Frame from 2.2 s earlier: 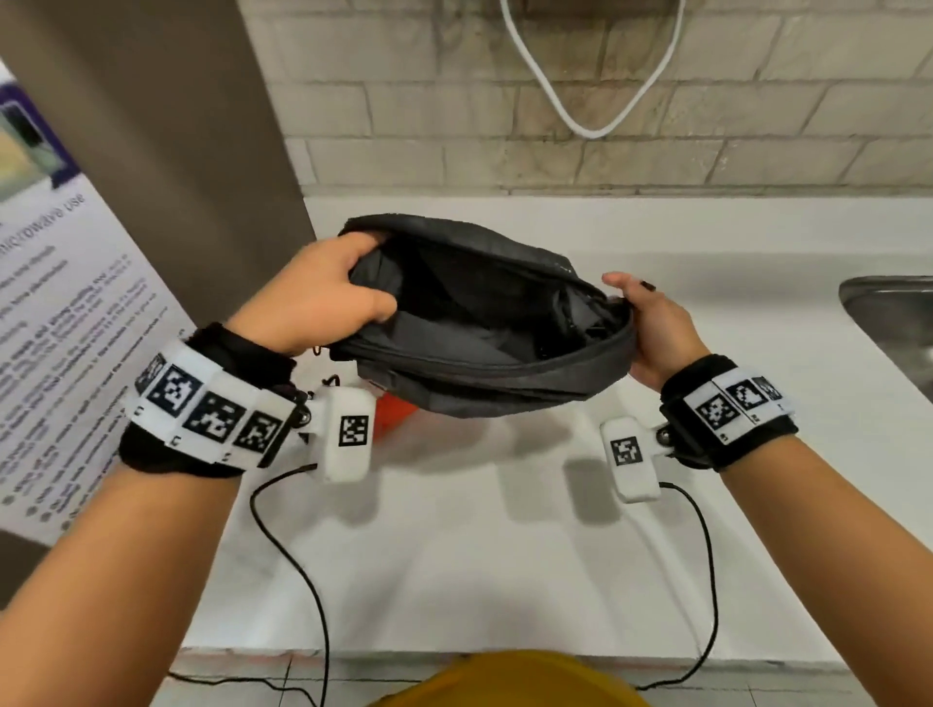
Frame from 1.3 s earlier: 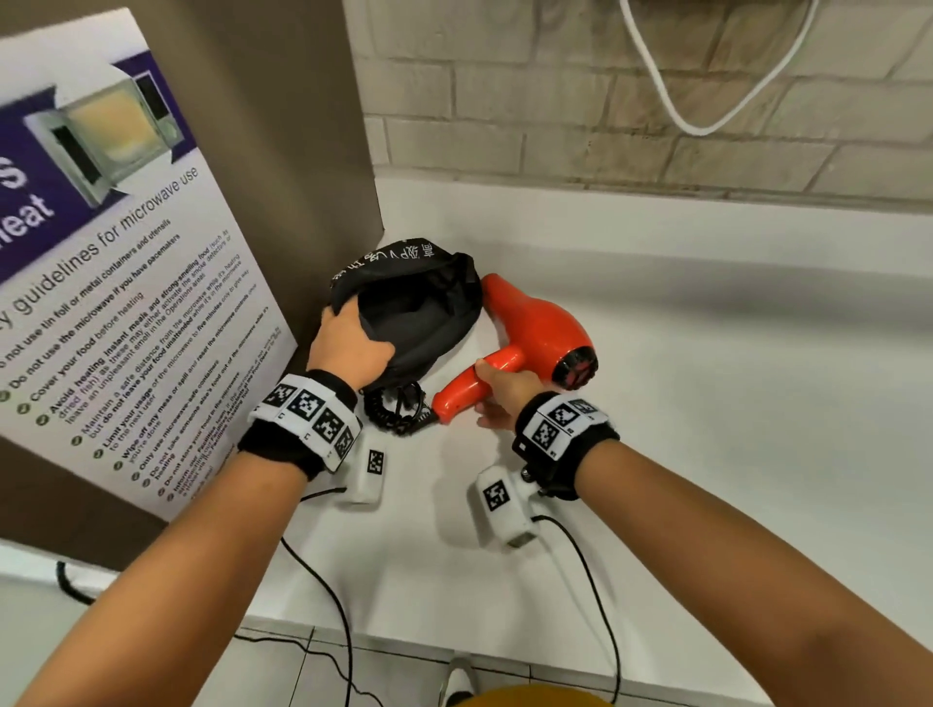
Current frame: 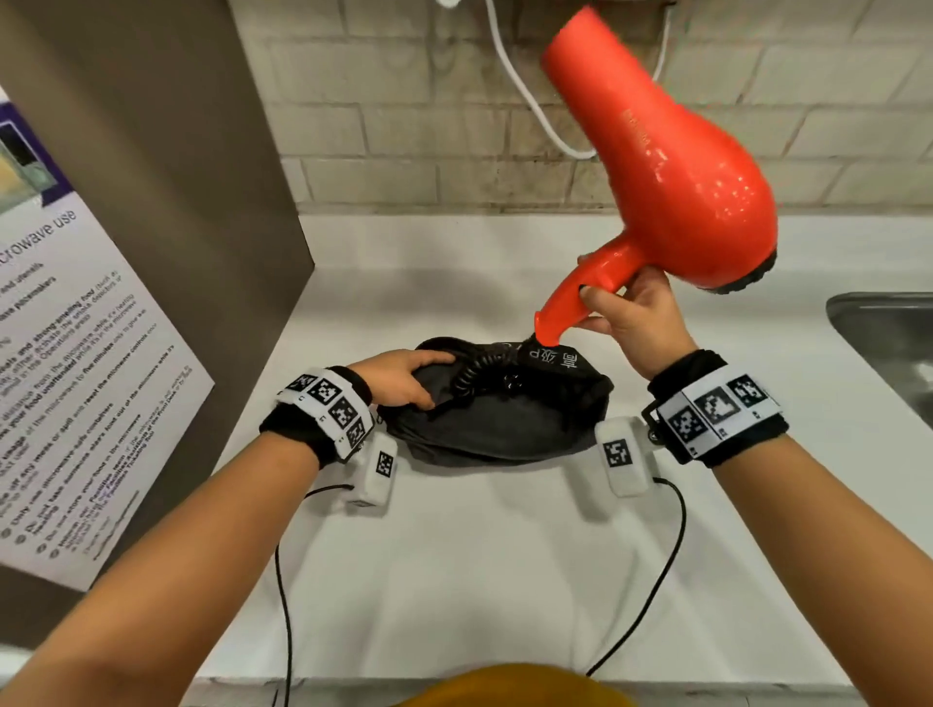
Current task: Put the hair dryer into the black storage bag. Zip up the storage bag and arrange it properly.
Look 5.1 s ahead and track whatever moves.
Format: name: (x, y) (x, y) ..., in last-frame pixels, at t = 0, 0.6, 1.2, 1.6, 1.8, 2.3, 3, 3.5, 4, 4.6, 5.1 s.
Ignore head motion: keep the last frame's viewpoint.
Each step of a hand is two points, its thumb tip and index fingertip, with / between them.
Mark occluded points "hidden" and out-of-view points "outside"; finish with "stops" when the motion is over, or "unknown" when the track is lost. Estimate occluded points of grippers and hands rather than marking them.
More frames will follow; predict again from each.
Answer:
black storage bag: (499, 404) (519, 407) (522, 366) (509, 357) (517, 349) (544, 360) (556, 393) (528, 356) (537, 344) (525, 368) (527, 342)
red hair dryer: (674, 187) (599, 287) (578, 313) (560, 305) (570, 302) (580, 315) (582, 328) (528, 311) (483, 314) hidden hidden
left hand: (433, 408)/(454, 361) (449, 408)/(466, 356) (427, 323)/(445, 277) (462, 267)/(500, 228) (492, 268)/(535, 219) (555, 307)/(552, 239) (581, 374)/(603, 249) (513, 320)/(513, 218) (495, 344)/(470, 252) (458, 278)/(458, 293) (421, 247)/(449, 260)
right hand: (582, 288)/(587, 261) (587, 374)/(586, 351) (605, 382)/(605, 367) (590, 375)/(586, 363) (594, 374)/(586, 357) (587, 391)/(572, 352) (562, 394)/(555, 355) (600, 377)/(605, 373) (722, 212)/(717, 235) (627, 312)/(619, 286) (664, 282)/(640, 269)

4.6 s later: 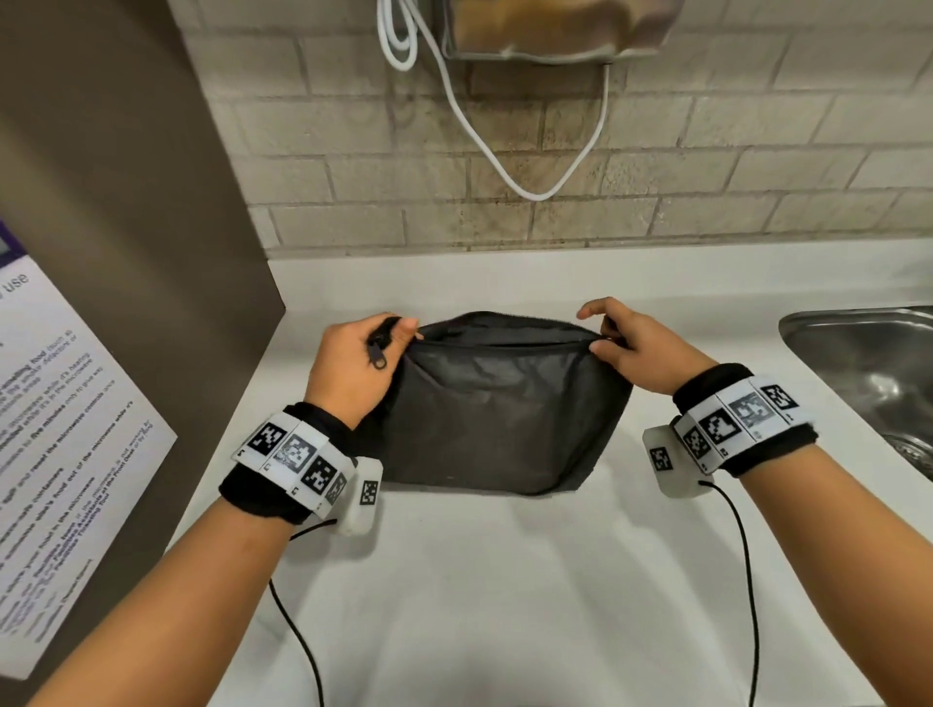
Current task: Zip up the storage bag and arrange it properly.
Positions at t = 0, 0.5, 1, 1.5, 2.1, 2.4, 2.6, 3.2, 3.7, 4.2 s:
black storage bag: (493, 405) (492, 379) (485, 379) (488, 377) (466, 399) (465, 399) (462, 400) (465, 400) (493, 391) (503, 392)
left hand: (421, 321)/(422, 335) (382, 294)/(412, 304) (390, 306)/(372, 345) (391, 331)/(394, 314) (449, 340)/(442, 334) (459, 347)/(456, 343) (456, 346)/(447, 348) (469, 354)/(465, 343) (469, 341)/(456, 287) (496, 327)/(506, 320)
right hand: (588, 345)/(578, 321) (620, 316)/(597, 303) (573, 310)/(562, 307) (554, 300)/(552, 302) (448, 361)/(463, 354) (456, 357)/(468, 352) (460, 349)/(465, 348) (482, 343)/(488, 361) (529, 305)/(537, 332) (586, 322)/(598, 346)

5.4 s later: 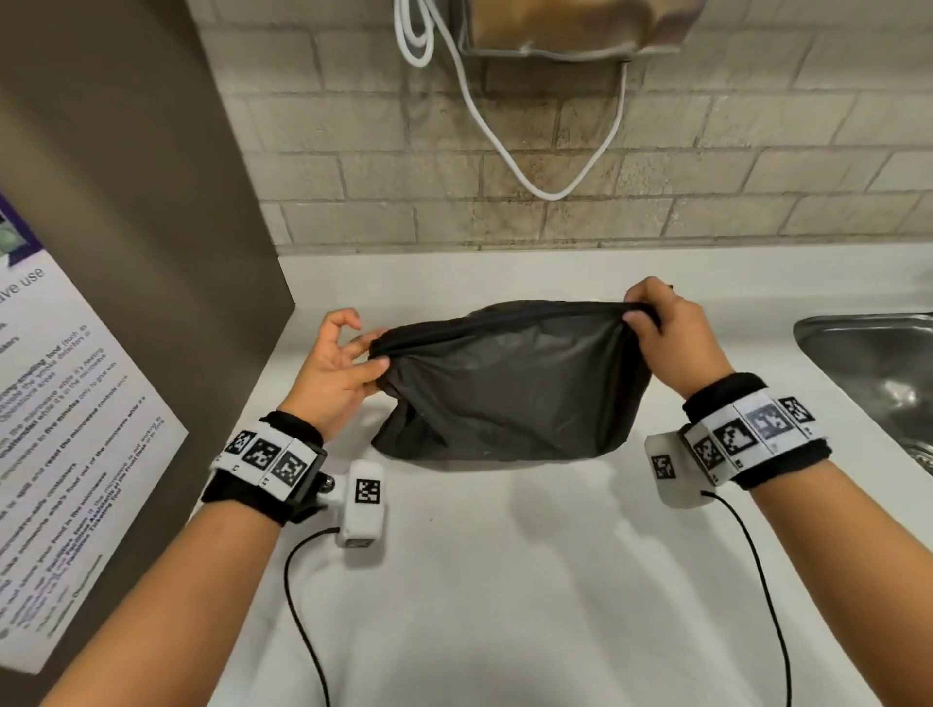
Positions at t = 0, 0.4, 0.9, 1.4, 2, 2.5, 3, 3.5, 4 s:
black storage bag: (513, 383) (511, 382) (494, 363) (435, 406) (424, 422) (403, 375) (364, 326) (367, 322) (353, 319)
left hand: (385, 366)/(370, 333) (423, 393)/(425, 339) (368, 334)/(378, 297) (328, 353)/(346, 346) (343, 377)/(350, 361) (299, 348)/(312, 329) (285, 298)/(280, 299) (332, 324)/(314, 286) (313, 346)/(307, 299)
right hand: (629, 311)/(623, 307) (630, 338)/(607, 346) (619, 304)/(594, 298) (523, 334)/(513, 326) (500, 358)/(503, 352) (472, 340)/(469, 303) (422, 313)/(424, 264) (412, 312)/(417, 286) (411, 353)/(389, 311)

